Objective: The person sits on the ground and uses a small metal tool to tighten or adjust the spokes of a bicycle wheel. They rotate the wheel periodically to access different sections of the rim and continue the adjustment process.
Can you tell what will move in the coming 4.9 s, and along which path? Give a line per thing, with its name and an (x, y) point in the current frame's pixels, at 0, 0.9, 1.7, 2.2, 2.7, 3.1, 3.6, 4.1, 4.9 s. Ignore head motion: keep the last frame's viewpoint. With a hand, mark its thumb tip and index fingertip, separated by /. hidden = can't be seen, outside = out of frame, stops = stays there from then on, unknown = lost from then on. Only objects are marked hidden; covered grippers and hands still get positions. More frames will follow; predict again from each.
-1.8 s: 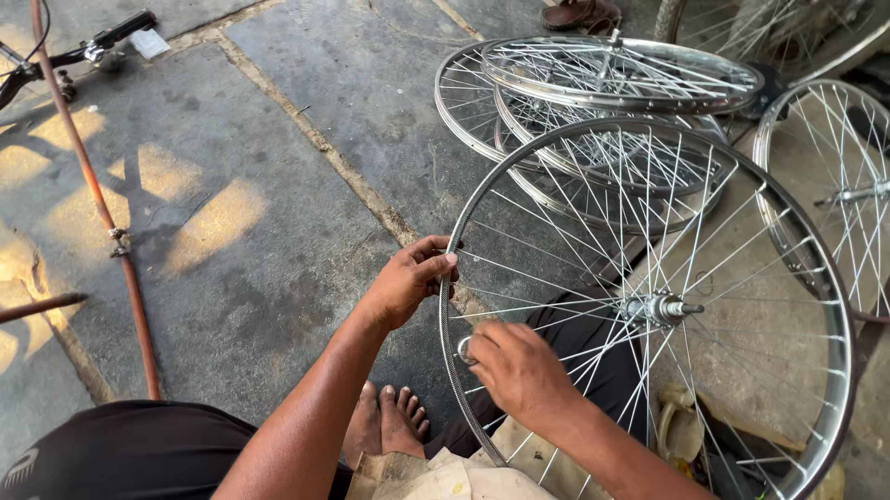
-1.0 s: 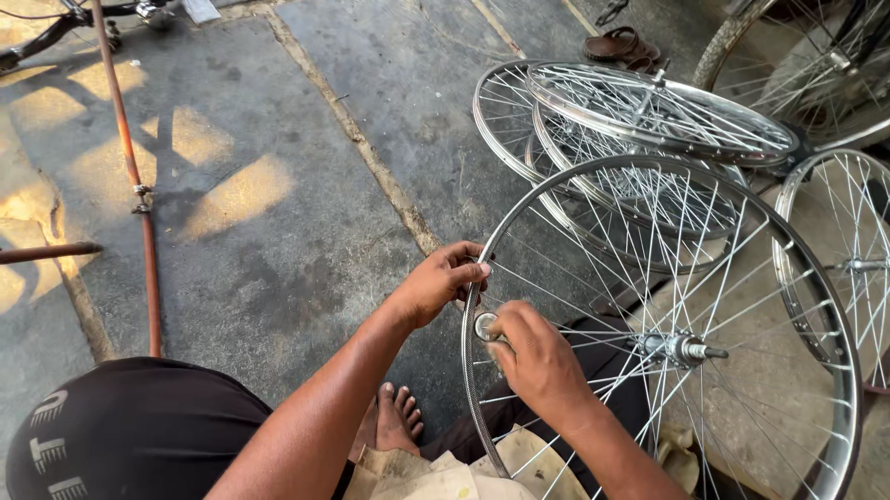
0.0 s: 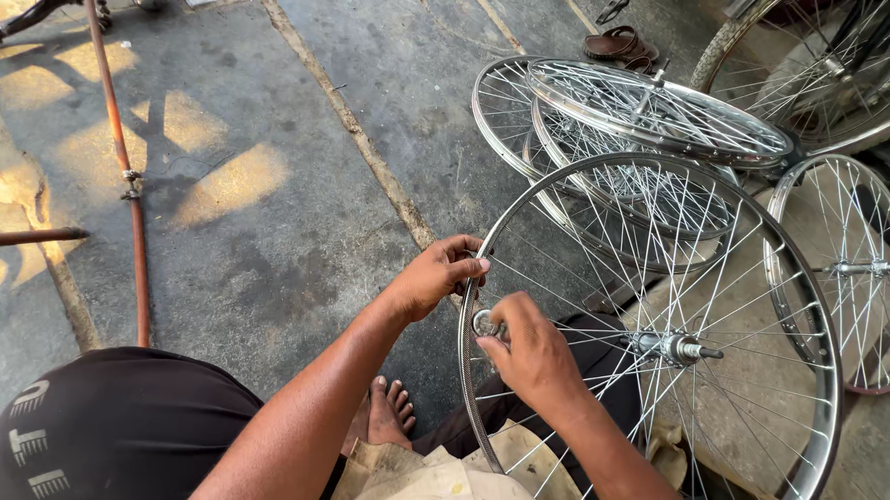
silver spoked bicycle wheel: (662, 347) (660, 345) (659, 344) (659, 345) (659, 345) (659, 347) (650, 344) stops
small round metal spoke wrench: (488, 324) (485, 325) (481, 322) (479, 325) (479, 325) (475, 343) (482, 326) (455, 340) (449, 347)
left hand: (486, 265)/(486, 256) (485, 264)/(485, 254) (482, 265)/(483, 252) (480, 267)/(480, 257) (479, 266)/(479, 257) (478, 263)/(477, 258) (462, 270)/(460, 265) (450, 276)/(454, 269) (455, 280)/(459, 272)
right hand: (481, 340)/(495, 317) (480, 347)/(488, 312) (479, 348)/(489, 314) (476, 340)/(480, 331) (486, 313)/(488, 311) (476, 356)/(480, 332) (487, 333)/(489, 320) (459, 337)/(463, 332) (452, 361)/(462, 337)

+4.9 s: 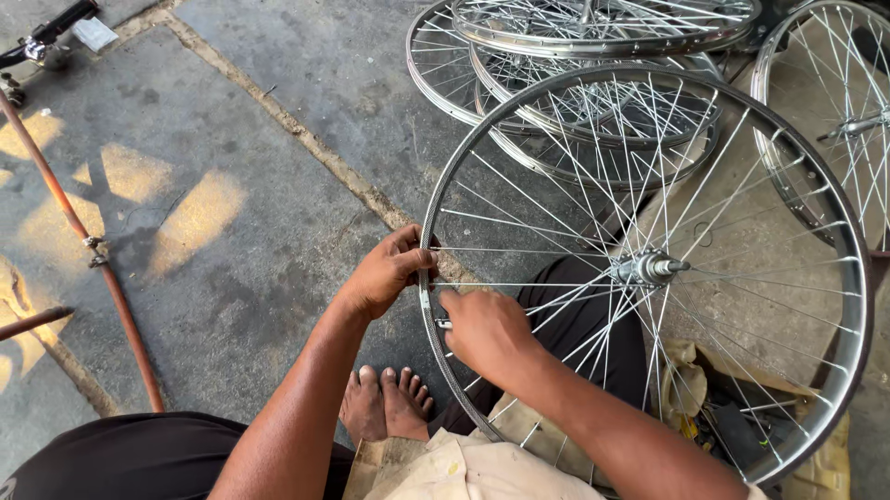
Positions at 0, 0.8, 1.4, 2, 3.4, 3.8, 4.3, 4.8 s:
small round metal spoke wrench: (445, 324) (451, 316) (453, 317) (450, 316) (462, 315) (452, 310) (471, 354) (482, 317)
left hand: (434, 256)/(437, 246) (437, 254)/(437, 245) (440, 253)/(441, 243) (439, 255)/(441, 244) (441, 253)/(441, 242) (440, 252)/(440, 242) (446, 246)/(447, 238) (452, 246)/(454, 239)
right hand: (451, 335)/(456, 310) (453, 342)/(460, 309) (454, 342)/(464, 312) (455, 341)/(464, 310) (464, 331)/(472, 314) (454, 308)/(460, 306) (479, 358)/(479, 348) (487, 324)/(482, 306)

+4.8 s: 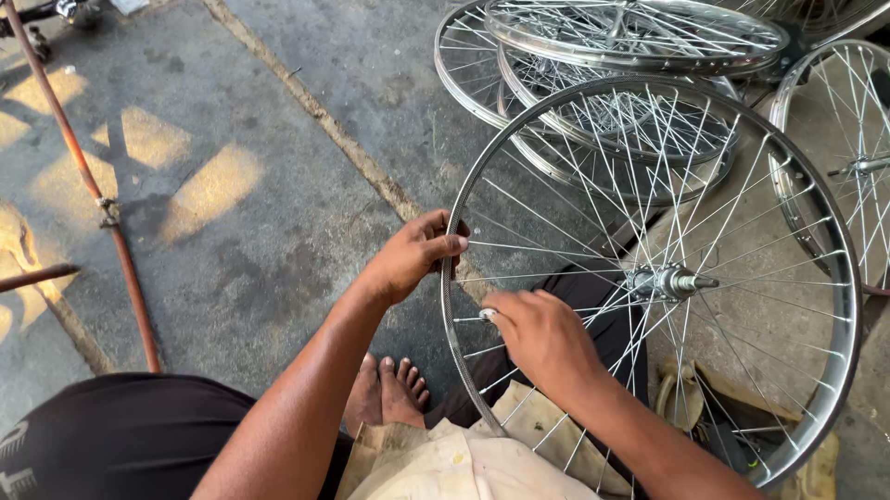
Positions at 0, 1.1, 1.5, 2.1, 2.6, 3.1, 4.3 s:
small round metal spoke wrench: (488, 314) (472, 322) stops
right hand: (493, 322)/(489, 303) (469, 339)/(482, 309) (472, 346)/(483, 319) (471, 332)/(479, 296) (472, 330)/(480, 296) (470, 340)/(481, 312) (471, 337)/(476, 310)

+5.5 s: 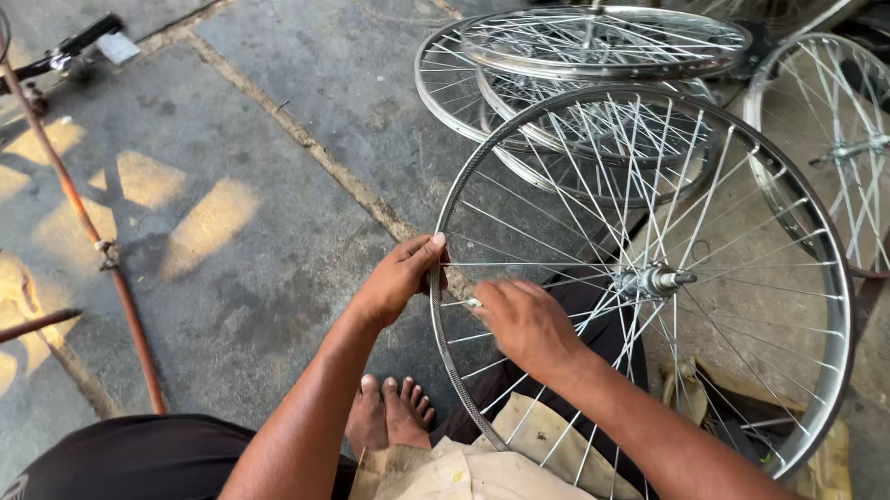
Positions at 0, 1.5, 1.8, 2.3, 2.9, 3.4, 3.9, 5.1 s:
small round metal spoke wrench: (474, 303) (454, 316) (457, 323) (460, 319) (460, 318) (491, 348) (472, 352) (485, 347)
left hand: (440, 239)/(445, 262) (447, 256)/(450, 252) (451, 254)/(454, 249) (452, 256)/(454, 251) (452, 259)/(455, 252) (455, 257)/(457, 249) stops
right hand: (479, 308)/(479, 290) (457, 339)/(460, 306) (461, 332)/(462, 301) (463, 333)/(469, 302) (462, 341)/(467, 317) (499, 354)/(495, 340) (479, 366)/(478, 340) (495, 343)/(492, 334)

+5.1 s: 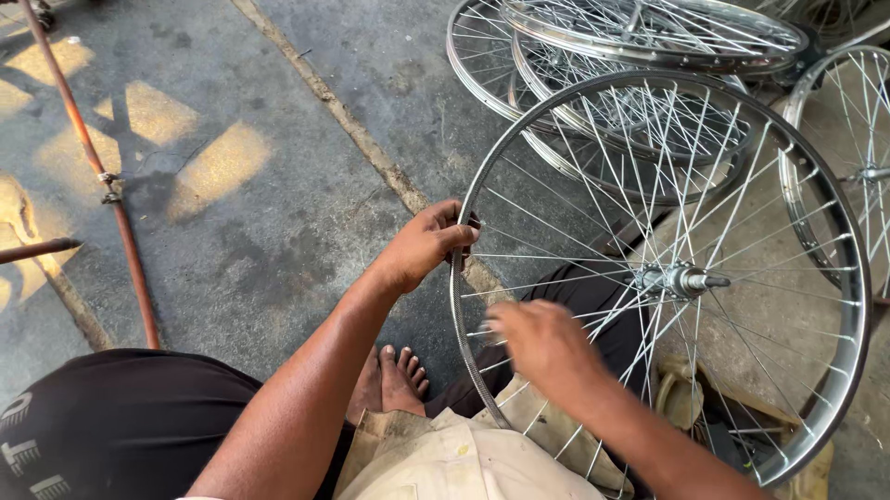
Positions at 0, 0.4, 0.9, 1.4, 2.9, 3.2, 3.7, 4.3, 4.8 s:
small round metal spoke wrench: (488, 326) (475, 339) (478, 324) (481, 308) (475, 318) (483, 316) (480, 313) (473, 317) (479, 353)
right hand: (499, 324)/(497, 315) (486, 351)/(482, 329) (501, 374)/(500, 370) (488, 311)/(486, 299) (483, 320)/(477, 295) (483, 326)/(489, 289) (481, 334)/(489, 306) (477, 339)/(478, 303) (482, 376)/(485, 350)

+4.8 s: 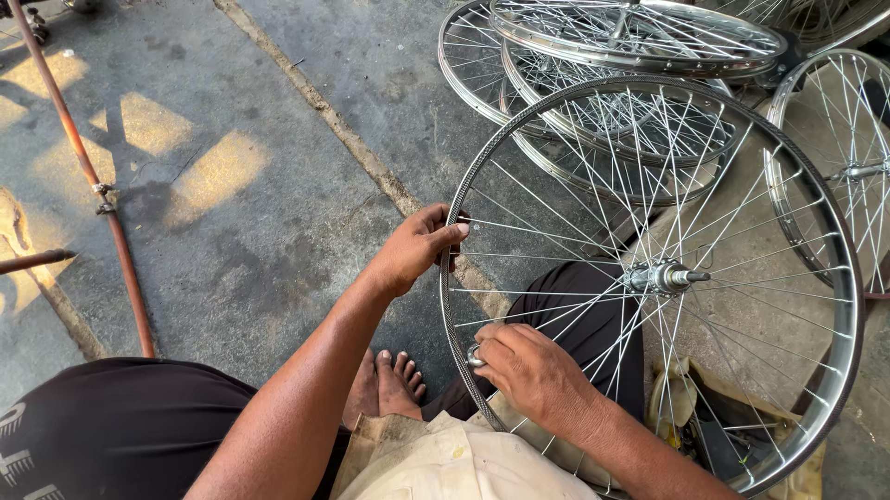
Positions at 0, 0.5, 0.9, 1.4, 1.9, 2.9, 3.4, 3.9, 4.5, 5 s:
small round metal spoke wrench: (476, 356) (481, 324) (458, 327) (454, 326) (454, 321) (466, 317) (469, 317) (460, 323) (453, 329) (455, 329)
right hand: (479, 378)/(481, 352) (481, 335)/(485, 316) (463, 335)/(468, 316) (460, 347)/(468, 318) (461, 342)/(471, 315) (471, 315)/(473, 302) (475, 342)/(480, 318) (461, 346)/(467, 308) stops

